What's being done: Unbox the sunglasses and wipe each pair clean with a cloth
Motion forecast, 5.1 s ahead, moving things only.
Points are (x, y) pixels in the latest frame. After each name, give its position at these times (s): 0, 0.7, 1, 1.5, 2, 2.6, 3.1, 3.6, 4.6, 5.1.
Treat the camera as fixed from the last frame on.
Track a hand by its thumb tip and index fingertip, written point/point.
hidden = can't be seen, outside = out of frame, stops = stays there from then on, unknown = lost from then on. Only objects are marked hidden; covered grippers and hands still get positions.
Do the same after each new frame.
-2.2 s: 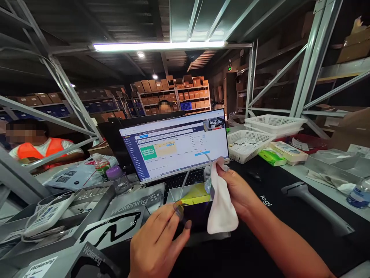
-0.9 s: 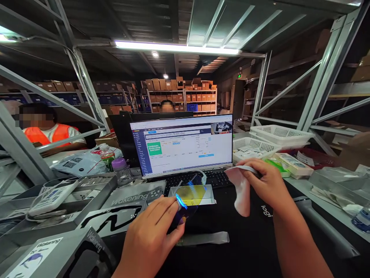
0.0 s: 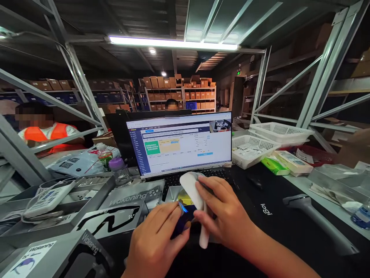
sunglasses with yellow-blue mirrored lens: (186, 210) (187, 211) (192, 203) (187, 198) (190, 202) (187, 200) (194, 205) (195, 203) (192, 203) (203, 200)
light grey cleaning cloth: (195, 197) (186, 191) (197, 176) (224, 199) (213, 235) (209, 229) (216, 220) (219, 214) (207, 236) (226, 207)
left hand: (183, 219)/(185, 212) (182, 219)/(184, 216) (184, 219)/(185, 218) (182, 214)/(185, 224) (186, 222)/(185, 217) (185, 222)/(182, 212) (188, 233)/(186, 221) (188, 226)/(187, 217) (189, 230)/(186, 220) (192, 230)/(191, 222)
right hand: (197, 207)/(195, 186) (203, 210)/(188, 198) (210, 199)/(195, 184) (223, 169)/(214, 164) (198, 201)/(188, 193) (195, 209)/(185, 182) (196, 200)/(189, 191) (202, 188)/(200, 182) (195, 205)/(196, 194) (207, 187)/(205, 181)

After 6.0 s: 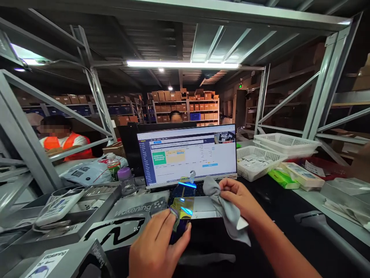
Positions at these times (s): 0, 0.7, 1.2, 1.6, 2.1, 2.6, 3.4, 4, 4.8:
sunglasses with yellow-blue mirrored lens: (182, 205) (178, 208) (185, 211) (193, 205) (201, 207) (198, 203) (199, 219) (194, 231) (197, 252)
light grey cleaning cloth: (225, 207) (207, 205) (207, 222) (203, 222) (215, 210) (204, 228) (244, 180) (201, 255) (222, 264)
left hand: (181, 220)/(177, 217) (180, 221)/(174, 218) (185, 229)/(180, 222) (185, 232)/(187, 218) (195, 236)/(197, 225) (185, 234)/(190, 220) (174, 231)/(183, 226) (186, 239)/(191, 234) (193, 256)/(195, 249)
right hand: (218, 196)/(219, 193) (214, 192)/(212, 188) (193, 229)/(191, 216) (197, 231)/(198, 219) (211, 202)/(213, 201) (195, 230)/(198, 223) (243, 182)/(243, 180) (205, 242)/(216, 242) (217, 255)/(233, 254)

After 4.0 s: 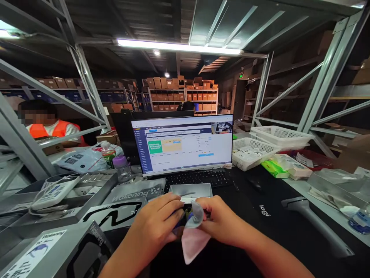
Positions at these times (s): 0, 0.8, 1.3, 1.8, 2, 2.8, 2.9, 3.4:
sunglasses with yellow-blue mirrored lens: (188, 214) (190, 231) (191, 216) (194, 222) (193, 215) (181, 200) (180, 200) (189, 195)
light grey cleaning cloth: (194, 234) (213, 241) (200, 236) (218, 222) (216, 209) (221, 184) (209, 191) (196, 217)
left hand: (181, 220)/(186, 216) (187, 234)/(188, 229) (188, 222)/(192, 218) (188, 233)/(187, 222) (192, 227)/(186, 216) (180, 213)/(169, 207) (178, 212)/(168, 208) (172, 217)/(180, 210)
right hand: (198, 223)/(209, 223) (209, 234)/(224, 233) (202, 224)/(217, 217) (215, 225)/(235, 216) (212, 212)/(229, 200) (228, 165)/(221, 168) (216, 174)/(211, 179) (190, 223)/(194, 218)

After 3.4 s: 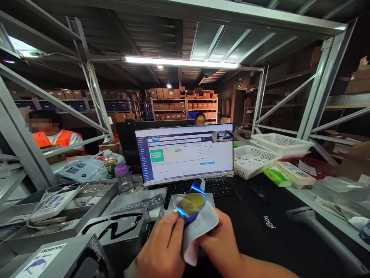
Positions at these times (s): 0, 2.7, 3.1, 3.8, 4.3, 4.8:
sunglasses with yellow-blue mirrored lens: (191, 205) (194, 213) (183, 204) (186, 206) (192, 211) (201, 207)
light grey cleaning cloth: (199, 228) (206, 197) (200, 213) (196, 219) (204, 215) (206, 190)
left hand: (175, 228)/(183, 221) (183, 229)/(186, 226) (181, 217)/(178, 221) (185, 223)/(179, 216) (192, 229)/(186, 222) (199, 234)/(194, 226)
right hand: (193, 235)/(197, 229) (212, 207)/(199, 204) (213, 183)/(206, 182) (190, 224)/(188, 237) (193, 217)/(192, 213) (208, 192)/(209, 192)

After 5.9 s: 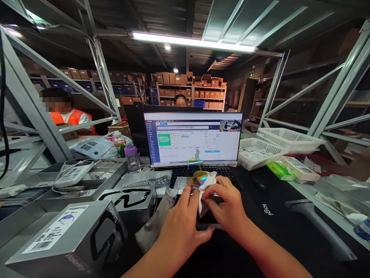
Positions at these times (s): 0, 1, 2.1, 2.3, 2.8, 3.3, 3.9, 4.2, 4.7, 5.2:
sunglasses with yellow-blue mirrored lens: (198, 181) (191, 202) (185, 188) (179, 184) (197, 193) (182, 183) (195, 180) (199, 183) (196, 189) (189, 180)
light grey cleaning cloth: (206, 193) (209, 198) (213, 172) (226, 167) (208, 191) (245, 194) stops
left hand: (205, 214)/(198, 190) (187, 203)/(198, 182) (173, 189)/(178, 181) (166, 185)/(168, 176) (178, 194)/(183, 184) (164, 185)/(169, 176) (186, 198)/(166, 162) (183, 187)/(177, 175) (178, 185)/(180, 186) (181, 184)/(184, 189)
right hand: (205, 193)/(204, 198) (207, 205)/(213, 205) (212, 192)/(200, 186) (227, 165)/(221, 161) (209, 187)/(206, 180) (243, 185)/(238, 185) (218, 169)/(214, 171) (222, 168)/(217, 171) (219, 172)/(214, 175) (208, 178)/(208, 181)

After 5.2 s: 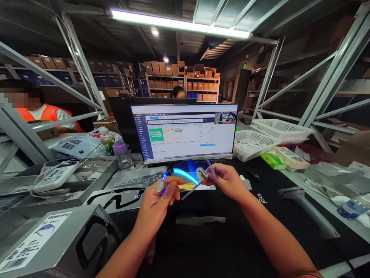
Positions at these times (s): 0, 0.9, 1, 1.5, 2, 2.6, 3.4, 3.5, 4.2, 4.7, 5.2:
sunglasses with yellow-blue mirrored lens: (185, 177) (216, 143) (225, 134) (228, 134) (240, 119) (221, 128) (203, 161) (203, 161) (200, 156) (211, 154) (225, 161)
narrow white protective sleeve: (208, 219) (208, 219) (208, 219) (205, 220) (191, 192) (185, 198) (185, 194) (188, 193) (201, 166) (208, 162) (219, 168)
grey fabric pouch: (150, 249) (150, 249) (150, 249) (150, 249) (150, 249) (150, 249) (150, 249) (150, 249) (150, 249) (156, 215) (181, 206)
left hand: (177, 182)/(180, 187) (200, 196)/(198, 195) (214, 210)/(214, 212) (222, 217)/(224, 225) (196, 179)/(194, 180) (188, 181)/(187, 184) (181, 176)/(183, 176) (185, 178)/(186, 180) (176, 179)/(173, 175) (162, 196)/(166, 194) (187, 236)/(194, 222)
right hand: (205, 173)/(204, 177) (238, 156)/(238, 164) (245, 151)/(246, 159) (250, 149)/(250, 157) (262, 142)/(258, 150) (241, 153)/(237, 160) (225, 170)/(230, 181) (225, 169)/(229, 179) (220, 160)/(217, 160) (228, 157)/(224, 155) (249, 169)/(242, 166)

